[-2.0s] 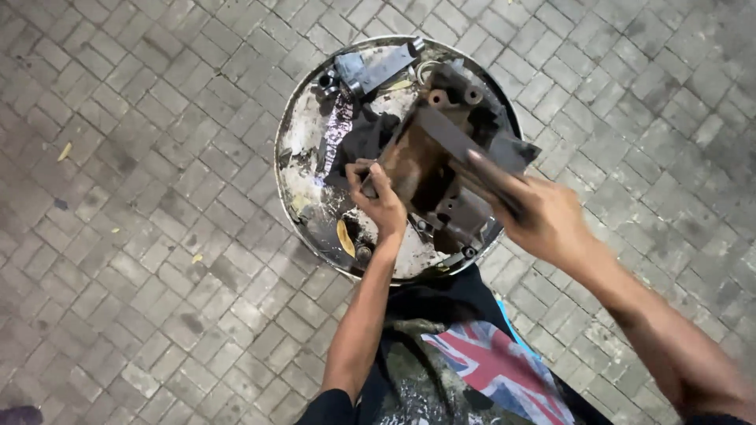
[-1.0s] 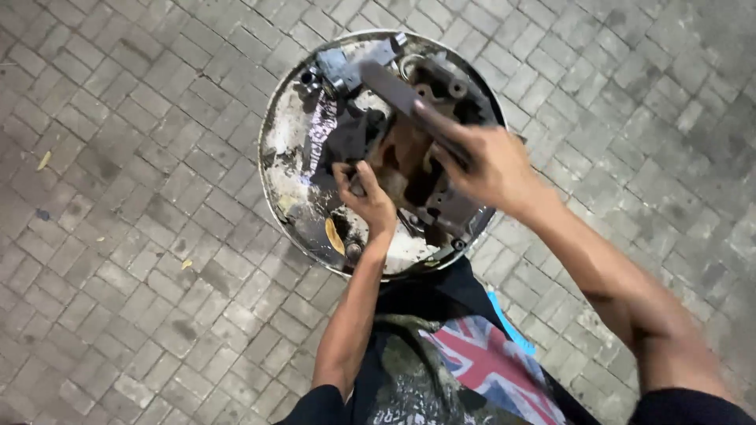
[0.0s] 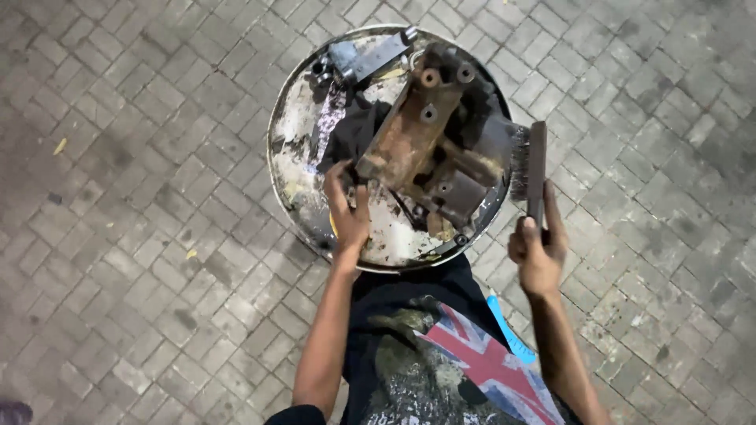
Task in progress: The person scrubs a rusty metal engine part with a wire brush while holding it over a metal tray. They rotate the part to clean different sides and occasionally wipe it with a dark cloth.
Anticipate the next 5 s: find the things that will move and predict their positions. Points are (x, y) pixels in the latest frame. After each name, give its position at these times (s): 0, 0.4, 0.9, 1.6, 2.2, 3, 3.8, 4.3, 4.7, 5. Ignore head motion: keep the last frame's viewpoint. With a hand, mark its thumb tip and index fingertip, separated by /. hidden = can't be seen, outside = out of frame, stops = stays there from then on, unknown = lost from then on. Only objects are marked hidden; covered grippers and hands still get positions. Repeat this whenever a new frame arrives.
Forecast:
wire brush: (536, 177) (550, 183) (544, 200) (533, 180) (524, 152) (450, 102) (454, 100) (438, 84) (442, 79) (467, 96)
dark cloth: (353, 131) (353, 131) (351, 148) (385, 117) (322, 163) (332, 181) stops
left hand: (361, 181)/(345, 162) (350, 222)/(330, 212) (312, 171)/(322, 176) (436, 174)/(424, 144) (271, 162)/(265, 162) (396, 150)/(363, 121) (393, 148)/(368, 123) (390, 145)/(365, 128) (388, 140)/(362, 116) (396, 145)/(375, 119)
right hand: (531, 221)/(551, 184) (534, 225)/(562, 195) (529, 240)/(555, 212) (523, 220)/(544, 188) (521, 204)/(539, 161) (477, 150)/(454, 97) (487, 140)/(456, 96) (459, 133)/(439, 91) (501, 152)/(483, 115) (501, 134)/(464, 90)

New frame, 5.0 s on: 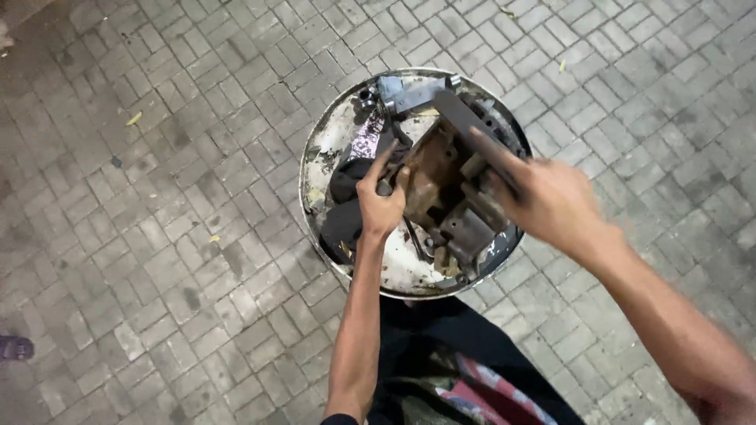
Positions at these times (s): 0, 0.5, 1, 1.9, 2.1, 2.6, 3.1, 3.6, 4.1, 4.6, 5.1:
wire brush: (475, 135) (456, 109) (483, 140) (453, 106) (475, 143) (454, 110) (457, 103) (471, 150) (442, 104) (462, 121) (481, 113)
rusty metal engine part: (452, 187) (455, 184) (452, 181) (448, 173) (444, 170) (449, 179) (447, 175) (450, 179) (446, 175) (447, 174) (447, 169)
left hand: (408, 168)/(395, 142) (406, 165)/(409, 173) (404, 164)/(405, 152) (405, 167)/(404, 155) (407, 164)/(403, 154) (411, 175)/(402, 159) (410, 173)/(402, 159) (405, 173)/(401, 158) (405, 175)/(398, 161) (405, 177)/(399, 162) (402, 174)/(404, 155)
right hand: (500, 174)/(472, 129) (465, 162)/(456, 125) (496, 195)/(479, 151) (458, 159)/(447, 110) (486, 198)/(472, 148) (476, 166)/(458, 104) (477, 155)/(462, 102) (489, 202)/(475, 143) (470, 160)/(446, 100) (482, 169)/(468, 118) (493, 163)/(497, 114)

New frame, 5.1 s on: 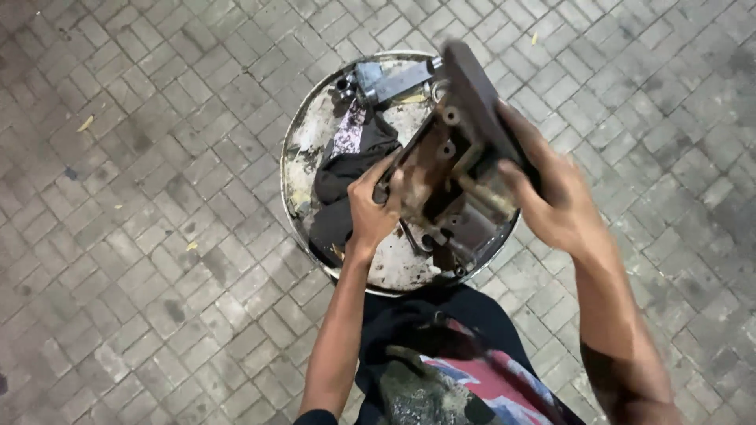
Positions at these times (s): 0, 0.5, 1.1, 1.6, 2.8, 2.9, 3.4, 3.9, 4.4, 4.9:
wire brush: (487, 109) (480, 139) (469, 128) (453, 107) (461, 123) (475, 143) (439, 95) (465, 123) (465, 127) (440, 93)
rusty metal engine part: (454, 172) (458, 178) (450, 190) (446, 195) (447, 187) (449, 187) (444, 185) (445, 184) (449, 181) (442, 180)
left hand: (400, 177)/(399, 155) (392, 167)/(387, 145) (400, 178)/(380, 147) (393, 181)/(379, 160) (393, 172)/(388, 165) (395, 171)/(389, 167) (393, 170)/(387, 161) (392, 170)/(390, 165) (393, 169)/(391, 162) (387, 166)/(382, 155)
right hand: (504, 163)/(503, 108) (485, 185)/(482, 138) (484, 183)/(468, 129) (460, 160)/(451, 107) (461, 190)/(457, 125) (490, 202)/(474, 147) (462, 154)/(439, 99) (478, 181)/(462, 129) (478, 183)/(458, 131) (458, 153)/(436, 98)

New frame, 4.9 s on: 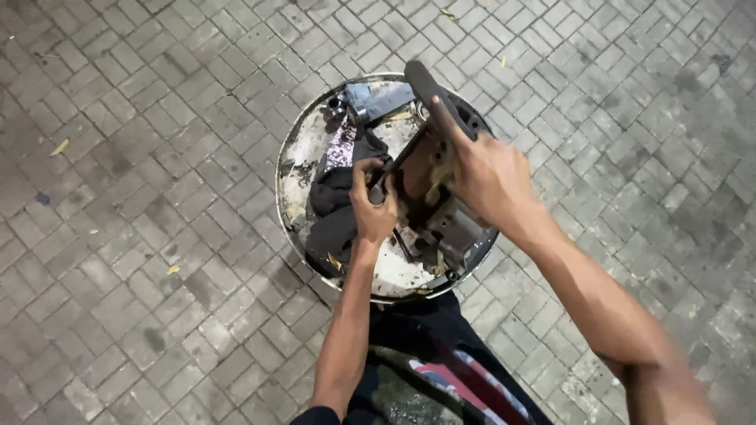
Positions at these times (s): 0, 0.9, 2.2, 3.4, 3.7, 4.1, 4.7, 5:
wire brush: (435, 103) (480, 138) (416, 115) (472, 156) (458, 142) (465, 150) (432, 111) (447, 107)
right hand: (453, 156)/(431, 107) (502, 185)/(481, 135) (430, 157)/(417, 124) (485, 210)/(470, 171) (474, 192)/(460, 148) (468, 190)/(461, 145) (438, 171)/(433, 136) (453, 169)/(448, 118)

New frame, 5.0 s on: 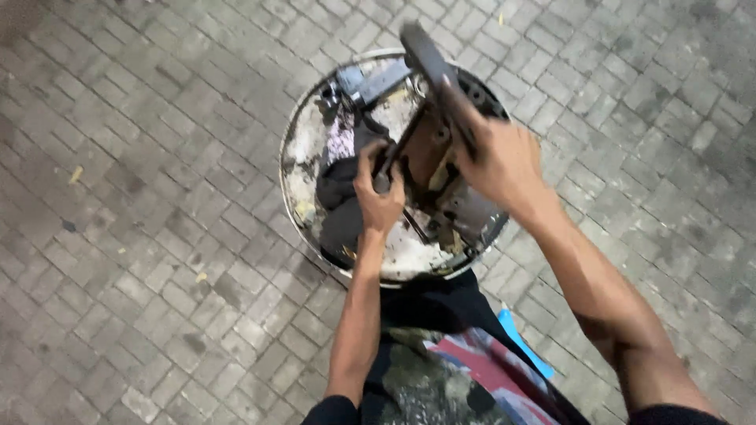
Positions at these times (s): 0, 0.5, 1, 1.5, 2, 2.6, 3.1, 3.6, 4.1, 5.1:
wire brush: (442, 80) (446, 106) (454, 112) (427, 68) (449, 108) (543, 134) (452, 99) (510, 157) (439, 115) (431, 113)
rusty metal engine part: (449, 161) (449, 164) (451, 166) (447, 166) (448, 165) (454, 161) (447, 161) (457, 157) (447, 161) (444, 145)
left hand: (392, 161)/(386, 141) (392, 161)/(388, 141) (395, 161)/(395, 142) (394, 163)/(391, 144) (396, 165)/(388, 147) (395, 157)/(391, 139) (399, 160)/(395, 140) (401, 159)/(392, 145) (397, 169)/(391, 143) (403, 179)/(394, 152)
right hand: (456, 146)/(444, 92) (460, 167)/(447, 112) (458, 170)/(449, 121) (440, 133)/(428, 80) (450, 163)/(446, 116) (536, 188)/(557, 154) (448, 164)/(444, 106) (496, 207)/(501, 156) (424, 161)/(436, 114) (406, 159)/(425, 110)

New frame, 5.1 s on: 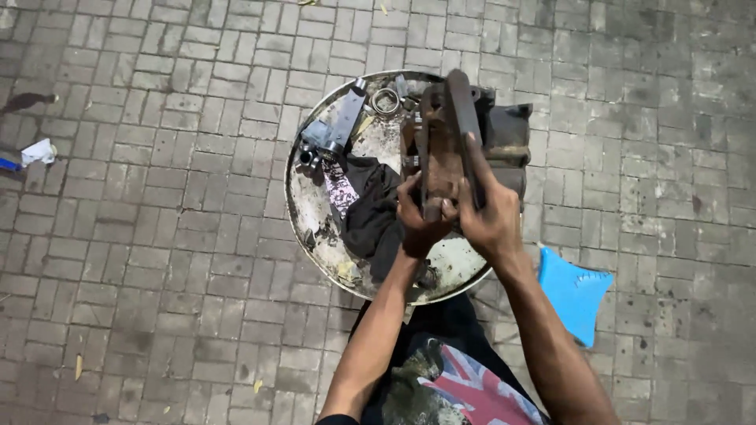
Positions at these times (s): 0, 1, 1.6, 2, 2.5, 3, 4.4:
wire brush: (468, 135) (463, 97) (459, 90) (459, 82) (503, 93) (521, 122) (479, 62)
right hand: (463, 184)/(464, 136) (453, 150)/(458, 97) (448, 142)/(453, 88) (453, 130)/(467, 80) (503, 135)/(511, 94) (525, 168)/(528, 120) (485, 116)/(475, 60)

